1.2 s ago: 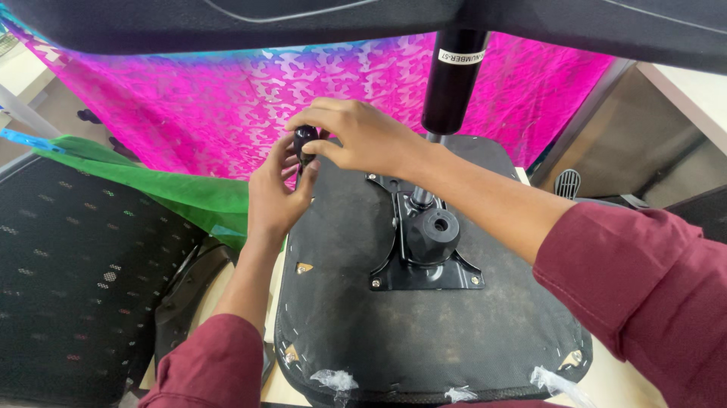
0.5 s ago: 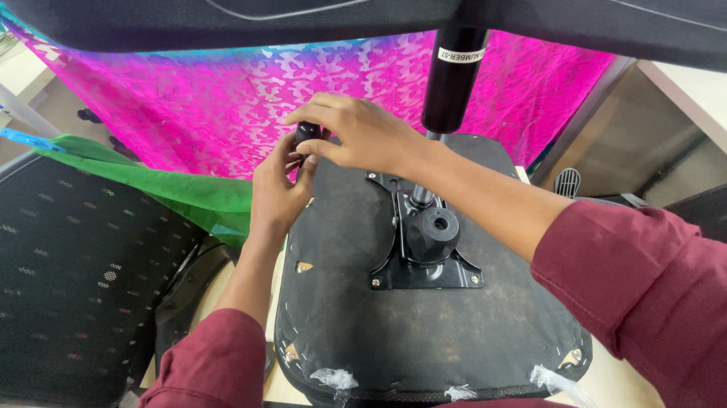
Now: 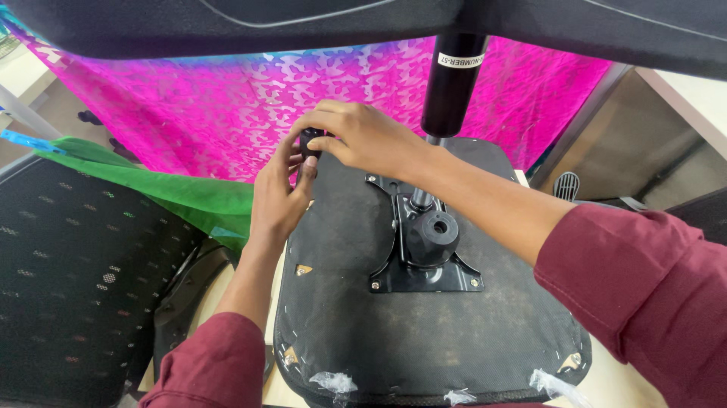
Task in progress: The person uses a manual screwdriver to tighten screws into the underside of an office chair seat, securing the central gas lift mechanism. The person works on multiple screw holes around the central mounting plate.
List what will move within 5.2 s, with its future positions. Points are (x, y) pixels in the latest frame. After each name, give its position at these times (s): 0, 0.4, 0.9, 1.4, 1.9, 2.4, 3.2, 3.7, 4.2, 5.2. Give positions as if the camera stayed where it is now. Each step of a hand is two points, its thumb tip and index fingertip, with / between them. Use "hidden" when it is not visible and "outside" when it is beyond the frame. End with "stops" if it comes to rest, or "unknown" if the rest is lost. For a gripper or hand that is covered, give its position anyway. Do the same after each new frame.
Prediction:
left hand: (316, 159)/(296, 124) (319, 161)/(296, 123) (322, 164)/(298, 130) (318, 163)/(299, 138) (315, 157)/(300, 128) (323, 164)/(296, 133) (320, 166)/(296, 134) (320, 165)/(300, 139) (317, 160)/(301, 132) (318, 162)/(300, 127)
right hand: (303, 149)/(292, 128) (303, 147)/(291, 126) (311, 148)/(305, 124) (305, 153)/(311, 126) (298, 144)/(284, 114) (305, 148)/(295, 126) (304, 148)/(296, 123) (303, 152)/(317, 132) (305, 150)/(297, 116) (299, 141)/(287, 120)

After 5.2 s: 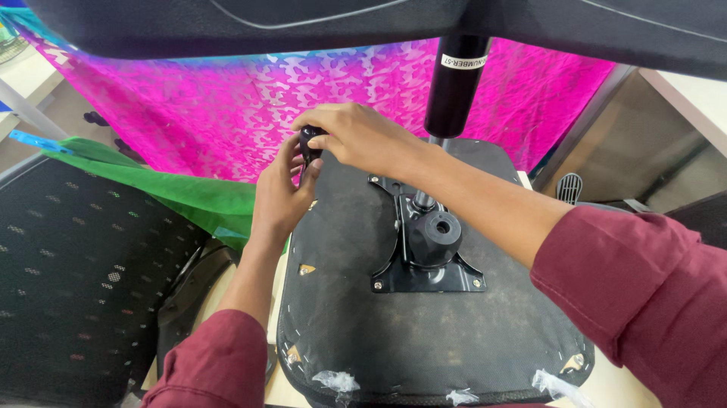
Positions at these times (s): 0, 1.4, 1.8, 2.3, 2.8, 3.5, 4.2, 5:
black-handled screwdriver: (311, 150) (313, 150) (312, 152) (307, 151) (317, 150) (314, 148) (330, 150) (442, 268)
left hand: (321, 163)/(303, 129) (323, 165)/(303, 134) (321, 164)/(302, 130) (320, 161)/(301, 135) (328, 166)/(308, 142) (331, 163)/(306, 136) (336, 165)/(323, 137) (409, 289)/(403, 260)
right hand: (303, 143)/(291, 122) (306, 150)/(303, 127) (308, 148)/(300, 124) (305, 147)/(292, 120) (305, 150)/(328, 129) (306, 149)/(311, 125) (315, 147)/(348, 134) (473, 278)/(467, 252)

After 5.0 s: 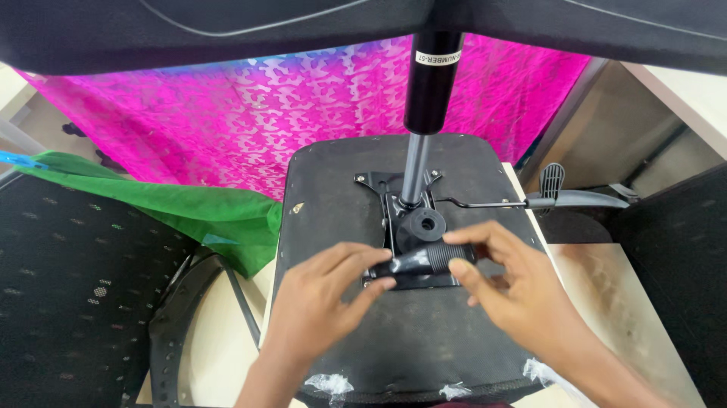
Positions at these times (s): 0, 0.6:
black-handled screwdriver: (423, 261) (450, 312)
left hand: (390, 283)/(383, 254) (431, 326)/(428, 303)
right hand: (453, 269)/(448, 244) (477, 326)/(475, 295)

